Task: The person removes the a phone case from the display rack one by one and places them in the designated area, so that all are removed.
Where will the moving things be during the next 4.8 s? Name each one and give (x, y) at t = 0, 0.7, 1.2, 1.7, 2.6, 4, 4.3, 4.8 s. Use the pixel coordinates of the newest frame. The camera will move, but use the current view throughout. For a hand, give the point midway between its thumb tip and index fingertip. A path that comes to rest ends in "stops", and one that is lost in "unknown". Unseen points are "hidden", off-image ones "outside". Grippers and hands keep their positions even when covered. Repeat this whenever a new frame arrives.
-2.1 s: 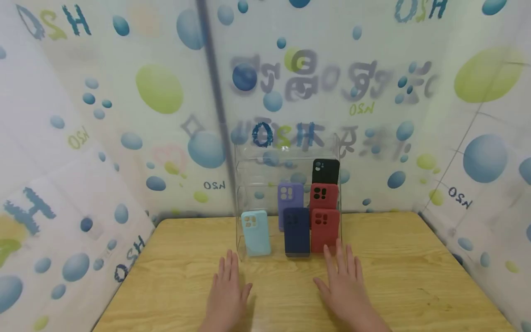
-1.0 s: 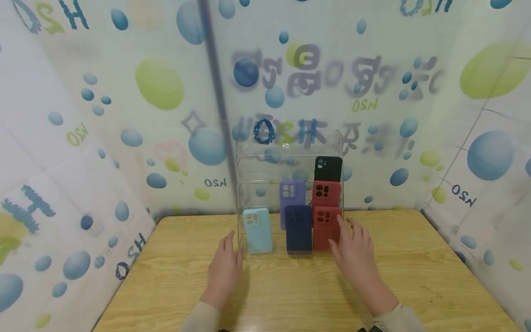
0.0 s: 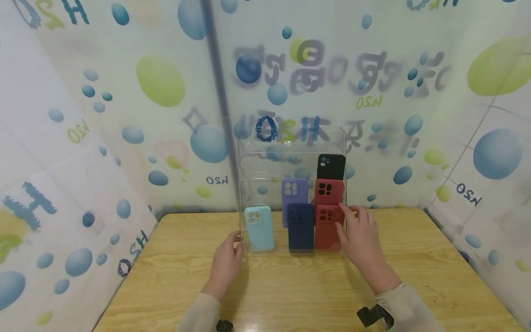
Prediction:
red phone case: (329, 227) (329, 228) (329, 229) (326, 222) (282, 260) (258, 296) (258, 300) (258, 302)
right hand: (335, 214) (337, 213) (338, 214) (333, 209) (289, 239) (263, 264) (263, 268) (264, 272)

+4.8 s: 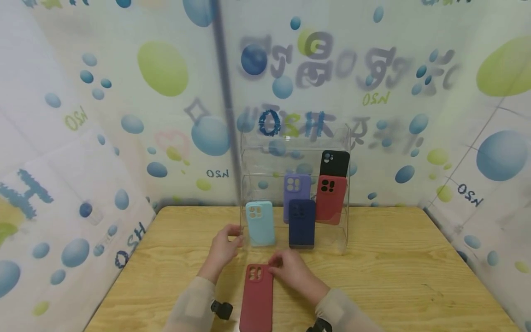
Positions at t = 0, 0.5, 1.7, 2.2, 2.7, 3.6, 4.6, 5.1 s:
right hand: (264, 268) (264, 269) (288, 225) (305, 207) stops

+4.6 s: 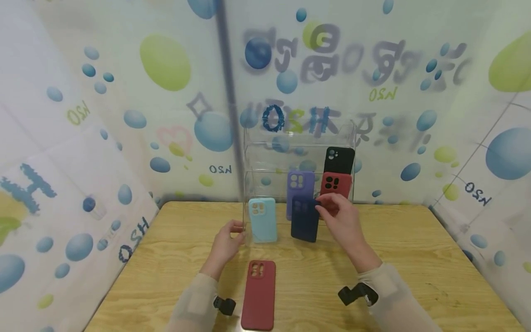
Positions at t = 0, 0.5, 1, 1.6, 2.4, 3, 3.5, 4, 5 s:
navy blue phone case: (304, 219) (302, 223) (300, 238) (296, 254) (293, 277) (292, 288) (292, 294) stops
right hand: (313, 204) (311, 206) (308, 217) (304, 231) (299, 247) (296, 257) (295, 263) (294, 266) (294, 267)

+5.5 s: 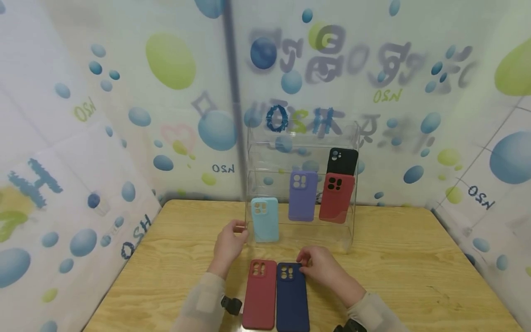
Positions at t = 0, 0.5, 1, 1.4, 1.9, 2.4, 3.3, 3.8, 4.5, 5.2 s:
light blue phone case: (265, 219) (265, 219) (265, 219) (265, 219) (265, 222) (268, 221) (284, 218) (302, 228) (323, 244) (329, 267)
right hand: (295, 267) (282, 244) (270, 207) (268, 206) (269, 207) (273, 208) (294, 206) (314, 211) (335, 224) (339, 241)

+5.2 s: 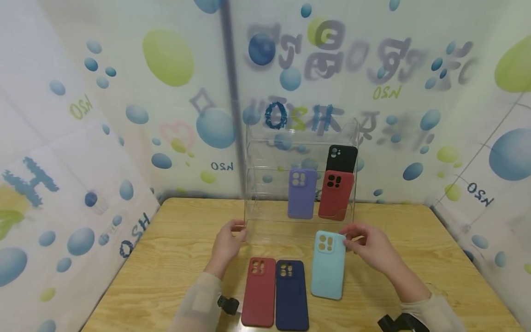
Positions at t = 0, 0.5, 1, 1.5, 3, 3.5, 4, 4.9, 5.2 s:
light blue phone case: (329, 265) (327, 275) (325, 287) (325, 292) stops
right hand: (338, 239) (335, 248) (329, 256) (327, 262) (325, 261) (328, 242) (331, 227) (346, 184) (346, 178)

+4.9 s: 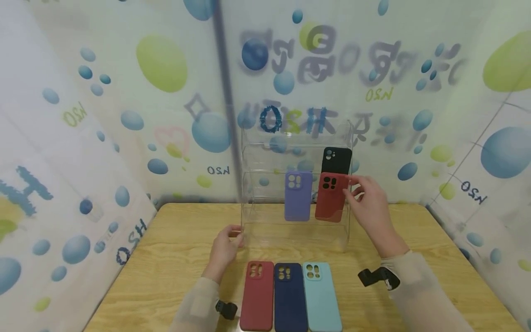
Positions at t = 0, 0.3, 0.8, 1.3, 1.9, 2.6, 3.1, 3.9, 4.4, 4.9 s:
red phone case: (332, 196) (332, 196) (331, 198) (331, 199) (333, 198) (330, 192) (333, 214) (345, 248) (355, 266) (355, 278)
right hand: (341, 185) (341, 180) (341, 181) (343, 183) (343, 185) (348, 181) (346, 197) (351, 225) (357, 238) (355, 247)

